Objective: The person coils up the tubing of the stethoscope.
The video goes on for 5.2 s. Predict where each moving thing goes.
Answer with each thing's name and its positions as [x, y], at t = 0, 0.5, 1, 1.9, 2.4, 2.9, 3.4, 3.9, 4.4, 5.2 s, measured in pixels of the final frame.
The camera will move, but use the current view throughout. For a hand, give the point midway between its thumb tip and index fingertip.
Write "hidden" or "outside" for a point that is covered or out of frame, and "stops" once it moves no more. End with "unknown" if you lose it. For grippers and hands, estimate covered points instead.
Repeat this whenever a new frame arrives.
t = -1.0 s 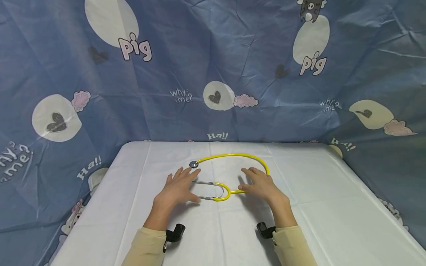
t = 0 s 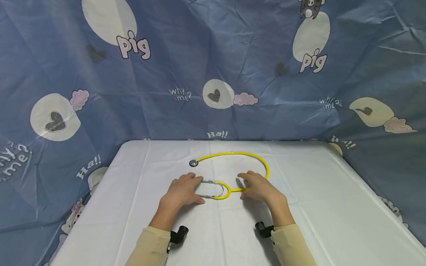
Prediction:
yellow stethoscope: [228, 190] [228, 190] [227, 190] [230, 182] [231, 179] [230, 177] [229, 175] [226, 171] [225, 171] [223, 172]
left hand: [198, 190] [198, 190] [198, 192] [201, 190] [202, 190] [203, 188] [204, 186] [204, 182] stops
right hand: [235, 187] [237, 188] [241, 191] [243, 182] [242, 182] [241, 183] [238, 184] [231, 187] [227, 191] [221, 192]

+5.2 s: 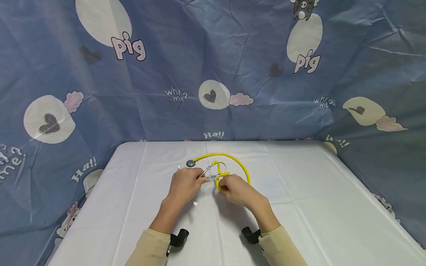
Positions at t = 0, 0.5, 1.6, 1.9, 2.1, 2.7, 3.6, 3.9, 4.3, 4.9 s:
yellow stethoscope: [220, 171] [218, 172] [220, 182] [221, 184] [222, 185] [231, 189] [238, 189] [235, 180] [228, 171] [215, 164]
left hand: [201, 181] [202, 181] [207, 190] [207, 191] [209, 192] [214, 199] [222, 195] [222, 188] [214, 180] [205, 171]
right hand: [219, 192] [215, 192] [216, 184] [215, 182] [216, 183] [222, 182] [225, 179] [224, 176] [220, 177] [216, 179]

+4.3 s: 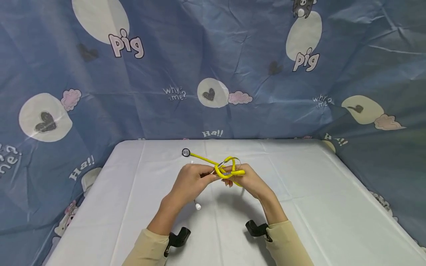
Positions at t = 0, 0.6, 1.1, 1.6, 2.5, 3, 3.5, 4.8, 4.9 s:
yellow stethoscope: [226, 170] [214, 162] [208, 162] [217, 169] [233, 191] [238, 193] [239, 192] [228, 168] [227, 166]
left hand: [212, 179] [204, 170] [199, 169] [206, 179] [221, 198] [226, 199] [229, 196] [218, 174] [218, 172]
right hand: [218, 176] [214, 178] [216, 182] [219, 180] [223, 180] [227, 182] [230, 182] [221, 170] [221, 169]

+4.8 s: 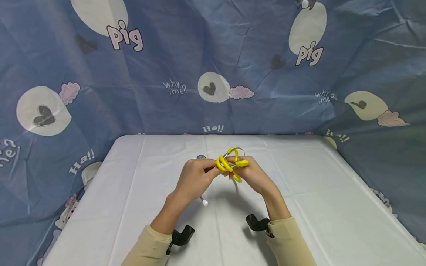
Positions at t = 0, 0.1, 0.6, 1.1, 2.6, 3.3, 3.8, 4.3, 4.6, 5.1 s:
yellow stethoscope: [228, 164] [227, 162] [222, 159] [214, 155] [234, 184] [242, 190] [241, 176] [233, 164] [222, 154] [213, 152]
left hand: [218, 170] [218, 169] [214, 165] [205, 161] [222, 189] [231, 194] [231, 181] [223, 172] [215, 161] [205, 161]
right hand: [221, 166] [221, 165] [222, 168] [221, 170] [228, 178] [235, 176] [235, 165] [236, 164] [229, 163] [230, 169]

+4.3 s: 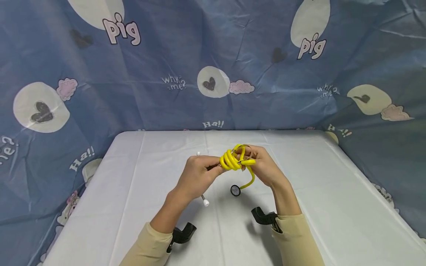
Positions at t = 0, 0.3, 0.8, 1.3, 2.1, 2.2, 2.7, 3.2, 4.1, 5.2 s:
yellow stethoscope: [234, 160] [222, 151] [213, 149] [214, 153] [242, 177] [243, 178] [243, 176] [231, 157] [218, 147] [240, 173]
left hand: [223, 169] [215, 158] [205, 158] [205, 162] [231, 185] [231, 185] [230, 180] [220, 166] [209, 159] [229, 181]
right hand: [236, 161] [229, 160] [230, 166] [234, 167] [237, 157] [237, 157] [238, 157] [234, 157] [229, 158] [251, 141]

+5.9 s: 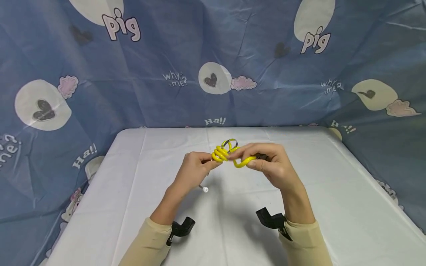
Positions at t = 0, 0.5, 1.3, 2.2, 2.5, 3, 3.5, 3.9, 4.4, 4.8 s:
yellow stethoscope: [224, 154] [216, 146] [218, 151] [222, 157] [230, 165] [241, 177] [247, 183] [245, 180] [236, 167] [221, 146]
left hand: [215, 164] [208, 157] [210, 160] [212, 168] [217, 174] [226, 186] [232, 191] [231, 189] [221, 176] [212, 158]
right hand: [242, 163] [233, 164] [231, 166] [233, 158] [233, 151] [238, 144] [243, 143] [237, 147] [234, 149] [230, 148]

